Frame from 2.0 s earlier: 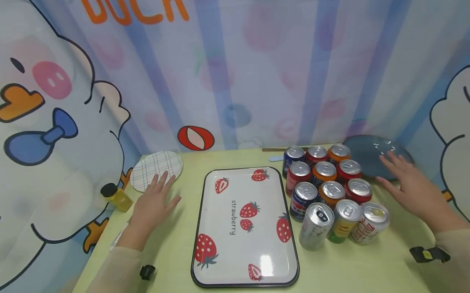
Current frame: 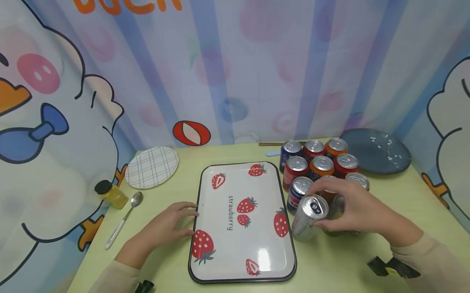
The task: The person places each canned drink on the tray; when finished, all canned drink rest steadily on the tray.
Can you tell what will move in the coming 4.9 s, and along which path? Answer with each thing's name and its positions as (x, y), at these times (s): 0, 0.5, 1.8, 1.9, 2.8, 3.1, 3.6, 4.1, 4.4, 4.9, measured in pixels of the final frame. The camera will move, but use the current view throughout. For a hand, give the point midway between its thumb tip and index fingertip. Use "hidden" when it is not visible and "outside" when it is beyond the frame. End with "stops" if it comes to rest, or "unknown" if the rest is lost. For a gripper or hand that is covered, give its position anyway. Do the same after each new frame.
tall silver can: (309, 217) (273, 195) (217, 166) stops
yellow and green can: (336, 213) (336, 213) (336, 213) (336, 213) (336, 213) (336, 213) (336, 213) (342, 212) (331, 215) (284, 197)
right hand: (304, 205) (270, 184) (214, 155) (213, 154) (261, 183) (289, 197) (326, 201) (333, 206) (323, 204) (281, 186)

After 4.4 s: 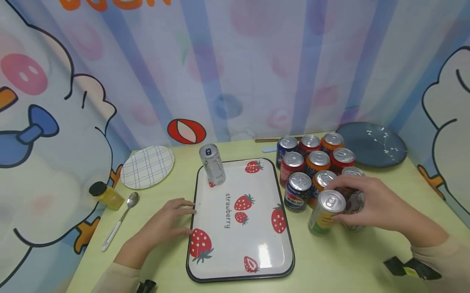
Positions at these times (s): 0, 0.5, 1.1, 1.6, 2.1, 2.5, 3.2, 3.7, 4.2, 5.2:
yellow and green can: (326, 212) (279, 194) (246, 168) (239, 164) stops
silver Diet Coke can: (355, 207) (355, 207) (355, 207) (355, 207) (355, 207) (355, 207) (355, 207) (355, 207) (363, 213) (318, 217)
right hand: (320, 200) (278, 183) (244, 159) (236, 155) (234, 153) (236, 151) (281, 171) (324, 186) (348, 196) (312, 205)

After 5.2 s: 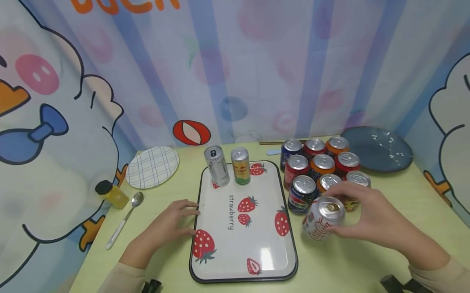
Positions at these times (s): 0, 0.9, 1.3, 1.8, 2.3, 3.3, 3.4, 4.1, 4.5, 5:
silver Diet Coke can: (323, 218) (268, 174) (265, 169) (262, 168) stops
blue Pepsi can: (302, 195) (302, 195) (302, 195) (302, 195) (302, 195) (302, 195) (301, 195) (260, 192) (230, 191) (218, 190)
right hand: (317, 207) (263, 165) (260, 160) (259, 158) (277, 168) (297, 187) (297, 188) (258, 185) (229, 183) (217, 182)

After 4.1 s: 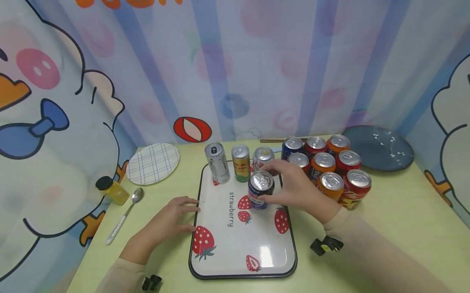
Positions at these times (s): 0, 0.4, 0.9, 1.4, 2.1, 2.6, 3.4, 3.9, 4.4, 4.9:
blue Pepsi can: (260, 190) (231, 188) (218, 188) stops
orange Fanta can: (330, 186) (330, 186) (330, 186) (330, 186) (330, 186) (327, 191) (327, 194) (295, 192) (252, 188) (244, 188)
right hand: (258, 183) (229, 180) (217, 179) (224, 180) (291, 184) (320, 185) (319, 186) (290, 185) (249, 179) (241, 179)

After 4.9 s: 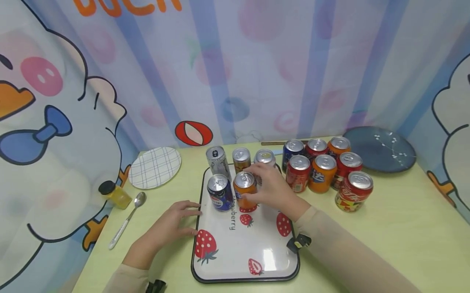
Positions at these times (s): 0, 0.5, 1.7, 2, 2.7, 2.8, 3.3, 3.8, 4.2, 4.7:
red and yellow Coca-Cola can: (354, 191) (354, 191) (354, 191) (353, 189) (316, 192) (306, 190) (273, 186) stops
right hand: (242, 181) (259, 183) (351, 184) (349, 184) (314, 187) (305, 185) (274, 182) (270, 181) (294, 176) (336, 162)

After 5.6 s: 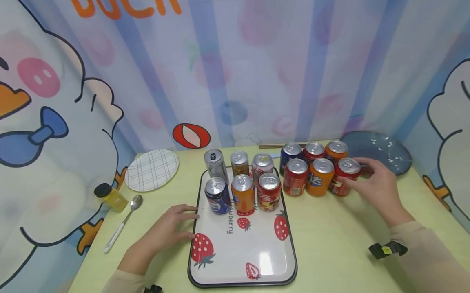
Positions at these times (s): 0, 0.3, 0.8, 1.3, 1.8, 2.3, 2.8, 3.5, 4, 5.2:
red Coca-Cola can: (344, 177) (344, 188) (307, 200) (261, 213) (226, 220) (219, 222) stops
orange Fanta can: (319, 177) (319, 177) (319, 177) (319, 177) (319, 177) (319, 177) (319, 177) (319, 177) (318, 177) (255, 215)
right hand: (337, 168) (337, 176) (303, 191) (257, 205) (224, 211) (216, 212) (242, 201) (316, 166) (315, 170) (254, 208)

